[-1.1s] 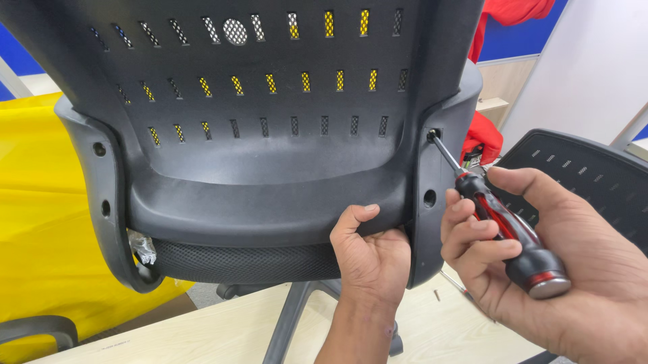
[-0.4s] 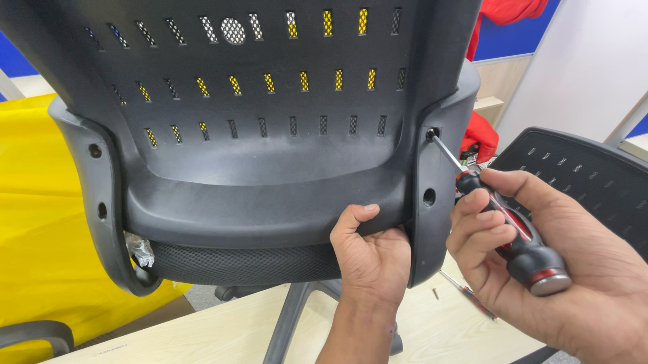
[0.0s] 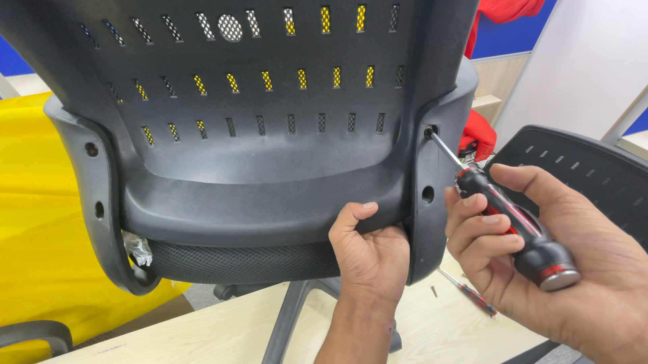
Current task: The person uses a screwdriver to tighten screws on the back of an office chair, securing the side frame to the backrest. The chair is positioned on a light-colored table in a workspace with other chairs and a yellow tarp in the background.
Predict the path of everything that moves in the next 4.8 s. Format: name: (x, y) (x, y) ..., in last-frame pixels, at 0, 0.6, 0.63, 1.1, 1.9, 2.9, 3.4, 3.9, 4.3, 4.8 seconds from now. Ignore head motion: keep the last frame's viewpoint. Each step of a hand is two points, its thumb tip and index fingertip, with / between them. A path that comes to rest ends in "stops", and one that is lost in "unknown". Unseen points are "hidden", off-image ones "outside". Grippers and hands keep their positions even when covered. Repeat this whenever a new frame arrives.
large black and red screwdriver: (500, 211) (497, 210) (496, 211) (498, 211) (490, 216) (528, 246) (550, 263) (472, 231) (469, 253) (393, 349)
black office chair with perforated backrest: (267, 155) (267, 155) (268, 155) (270, 154) (269, 155) (265, 165) (269, 170) (274, 176) (286, 178) (283, 213)
left hand: (370, 204)/(376, 186) (371, 204)/(374, 187) (371, 203)/(374, 186) (374, 203)/(376, 186) (372, 205)/(374, 189) (352, 196)/(365, 204) (390, 199)/(395, 235) (407, 295)/(405, 299) (358, 288)/(344, 256) (292, 298)/(209, 273)
right hand: (498, 176)/(461, 194) (499, 186)/(461, 194) (497, 180)/(458, 191) (500, 190)/(465, 196) (496, 178)/(465, 199) (511, 181)/(495, 218) (526, 199)/(498, 219) (455, 211)/(446, 201) (449, 232)/(439, 214) (369, 349)/(338, 326)

